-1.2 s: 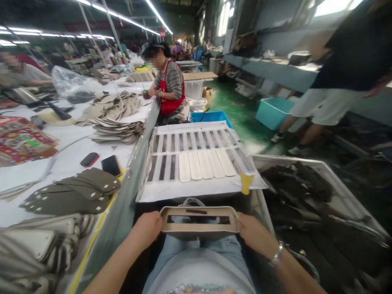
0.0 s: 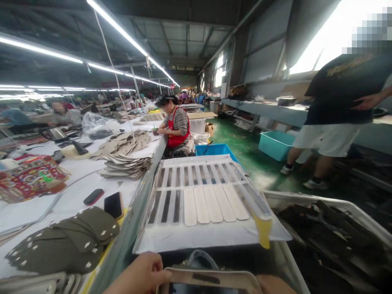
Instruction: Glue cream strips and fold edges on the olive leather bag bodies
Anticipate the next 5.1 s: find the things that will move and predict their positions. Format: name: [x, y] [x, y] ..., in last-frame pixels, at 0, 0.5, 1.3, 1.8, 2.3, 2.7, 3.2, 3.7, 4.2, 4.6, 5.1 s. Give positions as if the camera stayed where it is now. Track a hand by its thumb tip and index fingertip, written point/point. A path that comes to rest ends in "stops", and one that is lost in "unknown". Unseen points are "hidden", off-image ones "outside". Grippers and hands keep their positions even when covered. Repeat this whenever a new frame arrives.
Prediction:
olive leather bag body: [209, 283] [190, 279] [190, 279] [190, 279] [190, 279] [190, 279] [190, 279] outside outside outside outside
cream strip with olive insert: [190, 206] [190, 203] [178, 201] [179, 183] [190, 180] [226, 212] [224, 261] [217, 264] outside outside outside
left hand: [166, 264]/[162, 271] [188, 213]/[187, 215] [177, 206]/[178, 207] [175, 192]/[177, 191] [181, 189]/[183, 189] [234, 287]/[224, 256] outside/[192, 266] outside outside/[161, 274] outside/[161, 277] outside/[161, 278]

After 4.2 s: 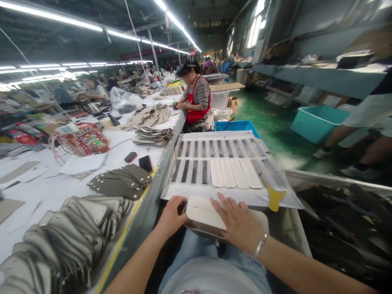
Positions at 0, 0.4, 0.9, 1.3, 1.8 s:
cream strip with olive insert: [224, 217] [218, 218] [217, 224] [216, 220] [225, 222]
left hand: [186, 213]/[188, 203] [183, 216]/[187, 207] [182, 216]/[187, 207] [184, 214]/[191, 203] [213, 219]/[214, 215]
right hand: [221, 227]/[213, 200] [214, 231]/[205, 206] [217, 239]/[204, 214] [211, 235]/[202, 209] [242, 213]/[236, 199]

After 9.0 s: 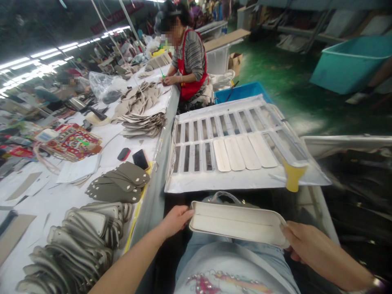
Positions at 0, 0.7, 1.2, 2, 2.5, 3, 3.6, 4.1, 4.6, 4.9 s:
olive leather bag body: [238, 227] [227, 231] [226, 228] [229, 228] [226, 224] [238, 234] [235, 232] [234, 227] [226, 221] [224, 221]
cream strip with olive insert: [238, 224] [225, 228] [226, 225] [229, 226] [226, 222] [240, 235] [240, 235] [234, 232] [227, 228] [226, 228]
left hand: [191, 211]/[184, 221] [259, 263]/[271, 240] [264, 262]/[270, 236] [184, 213]/[185, 208] [191, 214]/[196, 203] [255, 220]/[267, 224] [250, 226]/[261, 223] [222, 221]/[237, 215] [198, 216]/[214, 209] [190, 218]/[205, 208]
right hand: [277, 224]/[282, 242] [280, 234]/[292, 256] [284, 228]/[285, 239] [271, 227]/[285, 238] [266, 224]/[283, 235] [274, 220]/[269, 223] [268, 222]/[264, 219] [248, 217]/[240, 215] [223, 212]/[221, 216] [206, 209]/[206, 215]

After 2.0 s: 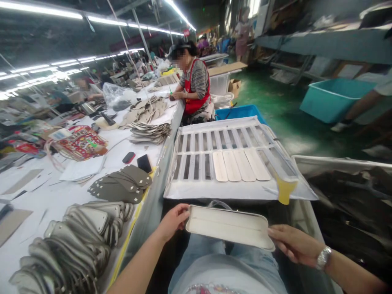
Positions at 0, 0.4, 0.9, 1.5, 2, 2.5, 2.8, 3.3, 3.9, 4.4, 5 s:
olive leather bag body: [228, 229] [226, 224] [237, 233] [234, 232] [233, 227] [226, 221] [224, 221] [228, 218] [226, 223] stops
cream strip with olive insert: [228, 226] [226, 223] [238, 233] [238, 235] [233, 232] [227, 228] [226, 227] [230, 228] [226, 230] stops
left hand: [189, 212]/[189, 208] [195, 213]/[199, 204] [252, 221]/[262, 226] [247, 226]/[257, 225] [222, 221]/[236, 217] [201, 216]/[215, 211] [194, 217]/[207, 209] [195, 217]/[205, 208] [252, 251]/[256, 251] [252, 245]/[254, 249] [248, 240]/[249, 242]
right hand: [266, 230]/[279, 241] [262, 226]/[277, 237] [268, 221]/[264, 225] [263, 225]/[260, 222] [246, 218]/[238, 218] [224, 213]/[222, 217] [209, 209]/[208, 216] [228, 213]/[222, 214] [274, 255]/[271, 254] [273, 248]/[270, 250] [255, 241]/[250, 261]

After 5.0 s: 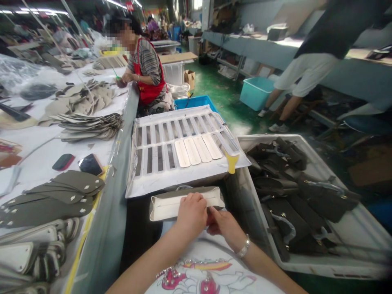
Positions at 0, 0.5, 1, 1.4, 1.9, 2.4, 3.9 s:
olive leather bag body: [186, 200] [185, 200] [182, 198] [180, 198] [177, 196] [177, 196] [193, 199]
cream strip with olive insert: [186, 205] [185, 201] [182, 201] [180, 200] [177, 200] [177, 199] [196, 198]
left hand: [204, 207]/[205, 208] [184, 210]/[184, 213] [178, 210]/[175, 209] [166, 208]/[167, 211] [150, 213]/[149, 216] [148, 210]/[149, 214] [218, 213]/[216, 190]
right hand: [210, 206]/[207, 222] [199, 206]/[194, 218] [186, 206]/[182, 220] [177, 207]/[173, 221] [163, 207]/[159, 224] [153, 206]/[147, 225] [237, 159]/[235, 160]

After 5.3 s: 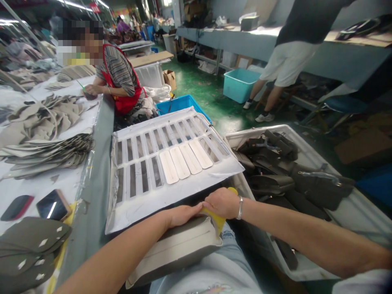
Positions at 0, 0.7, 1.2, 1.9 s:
olive leather bag body: [178, 255] [178, 257] [178, 251] [189, 252]
cream strip with olive insert: [178, 245] [178, 247] [178, 243] [188, 242]
yellow plastic scraper: [219, 214] [223, 224] [221, 210] [229, 218]
left hand: [201, 204]/[202, 219] [208, 215]/[211, 220] [199, 203]/[201, 218] [210, 219]/[214, 214]
right hand: [203, 204]/[212, 208] [205, 209]/[214, 215] [204, 200]/[215, 201] [209, 211]/[218, 211]

